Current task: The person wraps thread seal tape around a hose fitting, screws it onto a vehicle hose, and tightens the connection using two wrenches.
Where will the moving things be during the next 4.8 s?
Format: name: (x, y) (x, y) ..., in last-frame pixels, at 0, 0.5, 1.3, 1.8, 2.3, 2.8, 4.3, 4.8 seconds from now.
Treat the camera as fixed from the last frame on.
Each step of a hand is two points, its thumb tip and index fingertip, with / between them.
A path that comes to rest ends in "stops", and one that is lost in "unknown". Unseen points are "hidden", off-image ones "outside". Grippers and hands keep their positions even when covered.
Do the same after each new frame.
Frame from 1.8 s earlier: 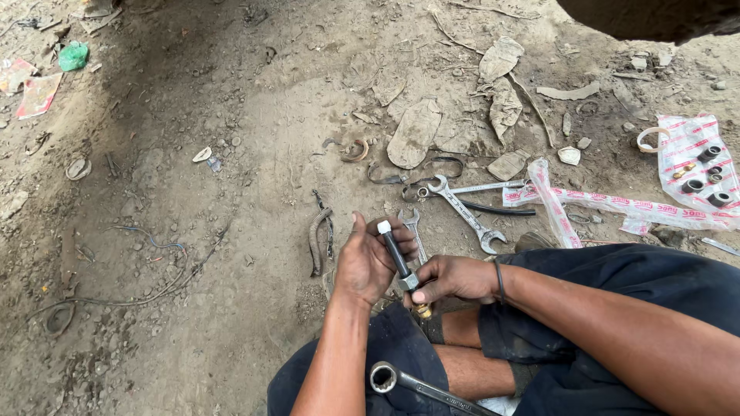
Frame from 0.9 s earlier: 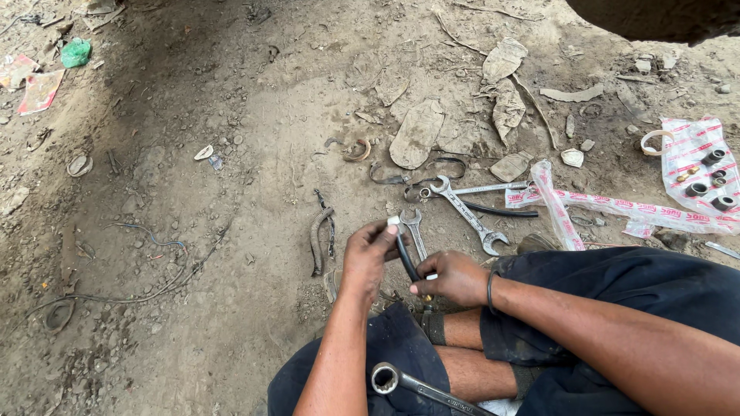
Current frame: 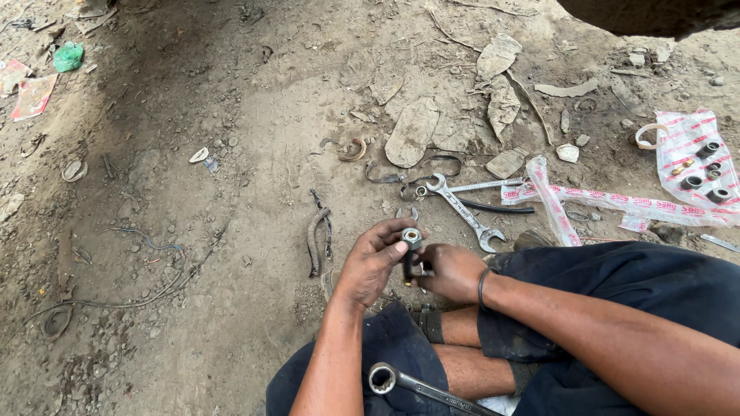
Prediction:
short black hose with steel nut and brass fitting: (408, 259) (394, 276) (406, 275) (395, 289) stops
maroon spool of white thread seal tape: hidden (445, 242) (430, 257) (420, 250) (422, 224) (426, 225) (422, 225) (350, 50)
left hand: (405, 247)/(411, 223) (419, 272)/(420, 258) (409, 257)/(402, 242) (418, 247)/(420, 242) (407, 233)/(402, 214) (425, 236)/(418, 224) (415, 233)/(412, 226) (340, 117)/(329, 113)
right hand: (414, 283)/(419, 267) (432, 222)/(437, 232) (422, 247)/(433, 254) (419, 247)/(418, 246) (433, 241)/(432, 230) (438, 244)/(445, 240) (424, 243)/(429, 228) (362, 88)/(346, 51)

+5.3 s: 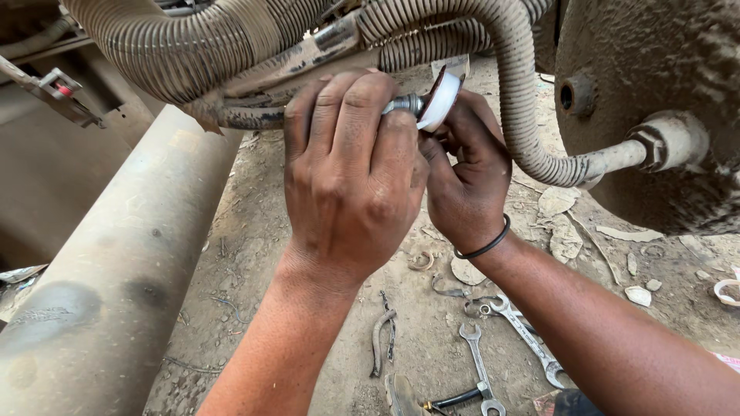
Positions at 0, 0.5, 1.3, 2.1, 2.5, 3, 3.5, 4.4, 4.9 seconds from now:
maroon spool of white thread seal tape: (439, 99) (440, 111) (469, 103) (461, 99) (449, 96) (459, 96) (470, 95) (468, 92) (470, 105)
left hand: (399, 119)/(397, 118) (389, 136)/(389, 82) (430, 174)/(392, 123) (432, 148)/(400, 125) (434, 146)/(415, 82) (413, 136)/(443, 88) (442, 151)/(405, 103) (454, 156)/(411, 94) (463, 149)/(414, 98)
right hand: (420, 134)/(423, 97) (425, 147)/(430, 122) (445, 130)/(441, 106) (449, 142)/(432, 97) (444, 136)/(434, 117) (435, 160)/(426, 152) (452, 135)/(449, 95) (458, 133)/(450, 108) (464, 146)/(451, 127)

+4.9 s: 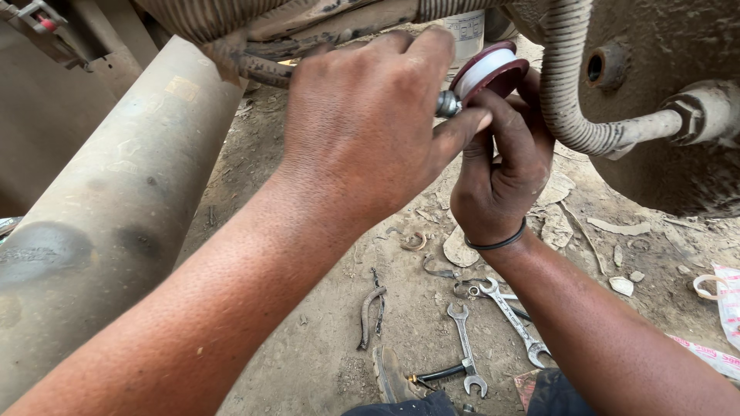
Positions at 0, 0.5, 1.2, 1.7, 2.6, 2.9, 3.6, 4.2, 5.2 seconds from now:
maroon spool of white thread seal tape: (488, 74) (475, 64) (455, 111) (443, 129) (431, 143) (441, 143) (449, 137) (452, 146) (469, 143)
left hand: (478, 119)/(432, 60) (462, 108)/(445, 51) (450, 128)/(443, 80) (417, 100)/(446, 57) (431, 96)/(450, 55) (417, 97)/(441, 58) (404, 117)/(441, 48) (428, 125)/(449, 96) (449, 160)/(419, 148)
right hand: (476, 119)/(467, 96) (467, 108)/(457, 84) (448, 148)/(441, 135) (454, 160)/(441, 139) (446, 174)/(429, 166) (436, 177)/(439, 171) (450, 173)/(446, 157) (464, 140)/(468, 110) (458, 165)/(491, 110)

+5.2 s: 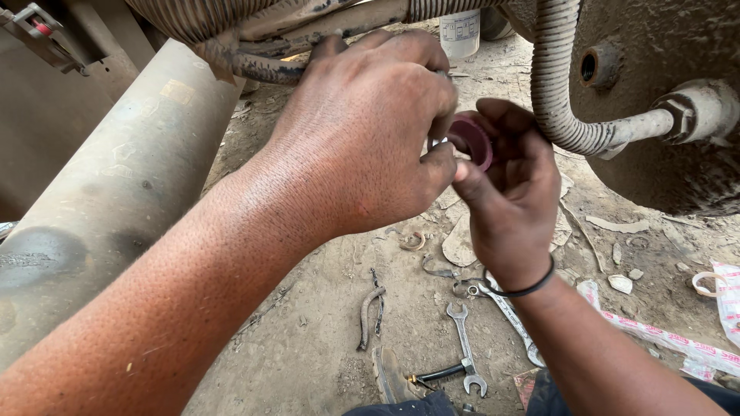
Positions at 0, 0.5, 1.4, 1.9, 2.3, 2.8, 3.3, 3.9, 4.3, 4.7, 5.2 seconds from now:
maroon spool of white thread seal tape: (465, 143) (459, 160) (459, 147) (452, 177) hidden hidden hidden hidden (427, 164) (442, 151) (445, 154)
left hand: (444, 160)/(414, 149) (436, 151)/(418, 130) (420, 135)/(414, 115) (431, 119)/(428, 112) (430, 92)/(420, 96) (419, 102)/(417, 91) (399, 102)/(453, 62) (420, 111)/(432, 90) (430, 114)/(441, 84) (423, 117)/(441, 78) (430, 121)/(439, 78)
right hand: (454, 165)/(486, 110) (427, 189)/(478, 151) (428, 181)/(443, 175) (481, 161)/(425, 151) (444, 131)/(435, 130) (458, 97)/(447, 80) (452, 90)/(442, 79) (430, 118)/(440, 134) (442, 125)/(438, 152) (436, 184)/(422, 134) (451, 192)/(439, 172)

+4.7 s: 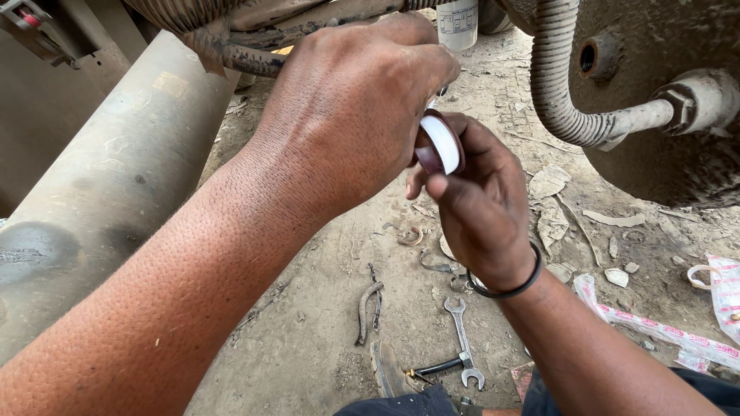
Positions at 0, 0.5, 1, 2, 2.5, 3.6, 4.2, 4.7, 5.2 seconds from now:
maroon spool of white thread seal tape: (439, 144) (443, 147) (465, 120) (461, 113) (475, 83) (486, 56) (483, 41) (481, 29) (448, 103)
left hand: (421, 110)/(439, 70) (428, 114)/(436, 69) (442, 104)/(441, 66) (408, 98)/(450, 62) (422, 112)/(442, 62) (431, 86)/outside (430, 65)/outside (432, 80)/(471, 4) (424, 91)/(440, 73)
right hand: (434, 177)/(420, 127) (449, 185)/(437, 166) (483, 161)/(479, 144) (476, 161)/(470, 139) (491, 129)/(487, 108) (494, 105)/(486, 94) (479, 80)/(471, 90) (500, 68)/(446, 53) (426, 119)/(425, 112)

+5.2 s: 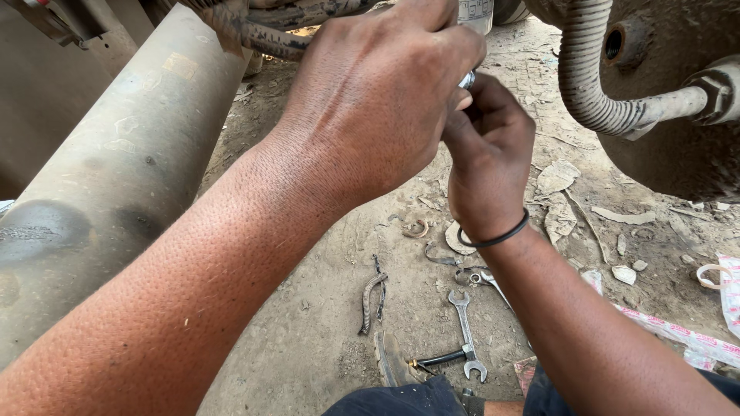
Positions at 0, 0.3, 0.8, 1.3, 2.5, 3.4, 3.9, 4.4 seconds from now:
maroon spool of white thread seal tape: (463, 90) (446, 124) (455, 146) (472, 145) (506, 24) (501, 25) (450, 100) (417, 149)
left hand: (440, 77)/(457, 58) (448, 80)/(452, 61) (445, 66)/(469, 24) (443, 78)/(451, 60) (448, 50)/(474, 2) (444, 72)/outside (452, 100)/(471, 76) (412, 101)/(419, 73)
right hand: (438, 108)/(438, 100) (440, 136)/(441, 152) (455, 184)/(449, 140) (466, 193)/(459, 142) (518, 55)/(496, 47) (489, 63)/(472, 81) (489, 66)/(461, 86) (401, 174)/(402, 173)

